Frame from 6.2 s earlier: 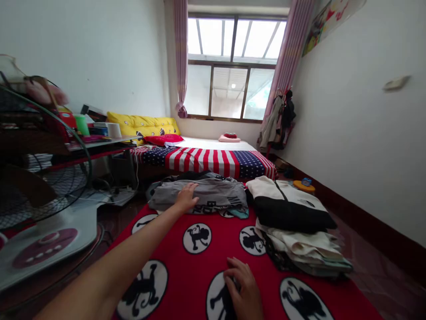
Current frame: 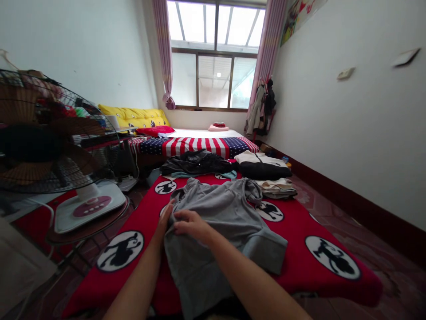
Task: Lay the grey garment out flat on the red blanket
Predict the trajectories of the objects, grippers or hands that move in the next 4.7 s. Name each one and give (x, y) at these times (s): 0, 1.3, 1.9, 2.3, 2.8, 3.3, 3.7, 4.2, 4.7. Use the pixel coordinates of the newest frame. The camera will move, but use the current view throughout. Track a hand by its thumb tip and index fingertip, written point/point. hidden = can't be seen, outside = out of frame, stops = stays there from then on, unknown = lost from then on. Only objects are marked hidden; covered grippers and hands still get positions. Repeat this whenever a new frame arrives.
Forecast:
grey long-sleeved garment: (220, 227) (226, 236) (226, 231) (191, 215) (196, 231) (183, 218) (183, 218) (183, 218) (193, 214)
red blanket with monkey print: (280, 231) (280, 231) (280, 231) (218, 229) (217, 236) (223, 241) (226, 235) (223, 242) (225, 267)
right hand: (176, 227)/(170, 222) (193, 234)/(190, 225) (216, 295)/(203, 268) (252, 222)/(241, 223) (254, 233)/(253, 229) (250, 228)/(251, 220) (282, 267)/(271, 253) (297, 310)/(283, 316) (276, 239)/(280, 244)

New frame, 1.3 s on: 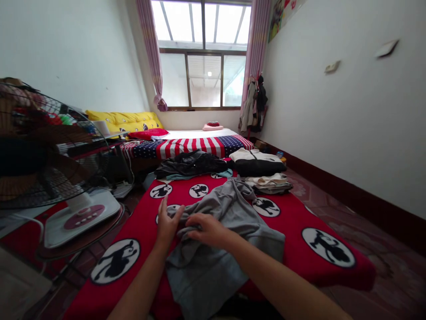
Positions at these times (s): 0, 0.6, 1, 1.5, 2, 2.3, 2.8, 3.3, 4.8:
grey long-sleeved garment: (223, 236) (223, 230) (187, 217) (192, 234) (178, 221) (178, 221) (178, 221) (189, 216) (216, 226)
red blanket with monkey print: (286, 227) (286, 227) (214, 229) (214, 236) (219, 241) (221, 236) (214, 245) (210, 257) (210, 257)
left hand: (180, 205)/(169, 194) (212, 211)/(208, 196) (146, 206)/(145, 202) (146, 230)/(145, 219) (142, 293)/(160, 270) (128, 283)/(140, 288) (71, 311)/(74, 313) (155, 226)/(158, 217) (181, 202)/(175, 196)
right hand: (190, 236)/(186, 227) (216, 295)/(202, 269) (248, 220)/(238, 221) (250, 231)/(250, 227) (247, 226)/(247, 217) (280, 261)/(269, 249) (296, 303)/(283, 311) (273, 234)/(277, 238) (276, 213)/(276, 214)

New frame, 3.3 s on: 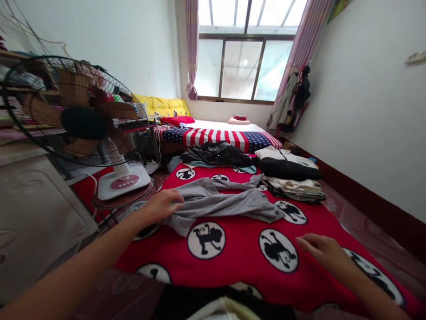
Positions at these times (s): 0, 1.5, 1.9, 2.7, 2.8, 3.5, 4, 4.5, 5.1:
grey long-sleeved garment: (213, 202) (236, 218) (239, 220) (260, 229) (257, 234) (226, 203) (228, 201) stops
left hand: (181, 203)/(184, 196) (204, 188)/(199, 182) (237, 241)/(243, 244) (232, 238)/(232, 225) (238, 260)/(238, 247) (180, 184)/(173, 176) (193, 225)/(199, 211) (194, 221)/(205, 215) (199, 218)/(198, 201)
right hand: (297, 242)/(300, 248) (305, 222)/(303, 223) (236, 212)/(237, 194) (305, 227)/(293, 221) (292, 227)/(289, 223) (255, 176)/(262, 164) (273, 240)/(269, 235) (209, 251)/(205, 243) (247, 230)/(242, 220)

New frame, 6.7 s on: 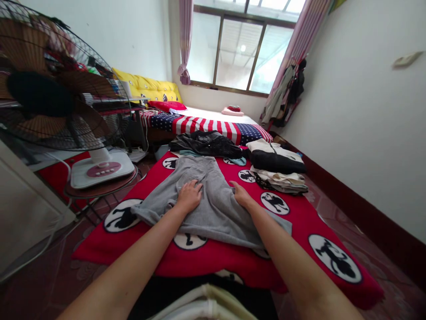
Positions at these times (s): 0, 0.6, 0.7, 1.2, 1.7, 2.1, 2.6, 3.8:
grey long-sleeved garment: (213, 204) (223, 208) (224, 208) (221, 204) (224, 205) (227, 208) (222, 204) (220, 204)

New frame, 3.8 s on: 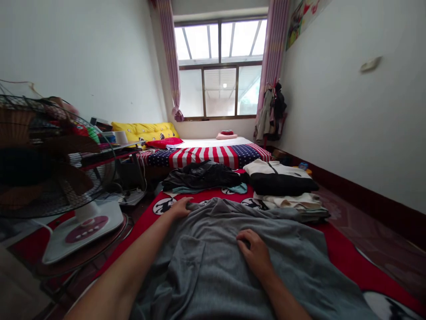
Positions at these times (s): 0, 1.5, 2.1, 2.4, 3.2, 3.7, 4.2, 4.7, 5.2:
grey long-sleeved garment: (223, 258) (217, 296) (217, 265) (224, 271) (215, 269) (222, 266) (222, 268) (227, 263) (231, 262)
right hand: (241, 241)/(236, 241) (274, 246)/(268, 238) (246, 228)/(243, 216) (254, 233)/(251, 226) (285, 266)/(287, 269) (279, 252)/(282, 241) (282, 228)/(292, 232) (307, 206)/(304, 197) (259, 236)/(256, 232)

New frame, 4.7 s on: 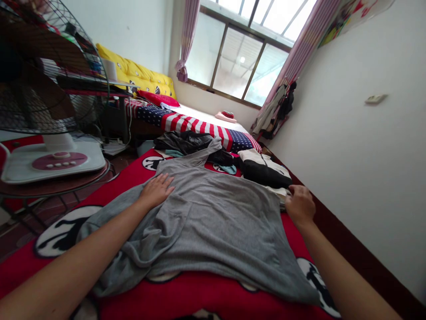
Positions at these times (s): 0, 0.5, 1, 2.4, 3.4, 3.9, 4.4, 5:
grey long-sleeved garment: (206, 222) (210, 222) (203, 225) (206, 218) (206, 227) (202, 224) (214, 223) (223, 212)
left hand: (172, 187)/(172, 177) (172, 187)/(174, 179) (158, 170)/(154, 162) (190, 162)/(190, 163) (197, 178)/(197, 171) (168, 192)/(172, 180) (140, 226)/(146, 222) (171, 157)/(174, 153)
right hand: (286, 195)/(285, 188) (239, 209)/(236, 205) (227, 206)/(224, 204) (227, 207)/(224, 204) (218, 188)/(223, 181) (231, 204)/(232, 195) (239, 226)/(232, 216) (237, 227)/(232, 217)

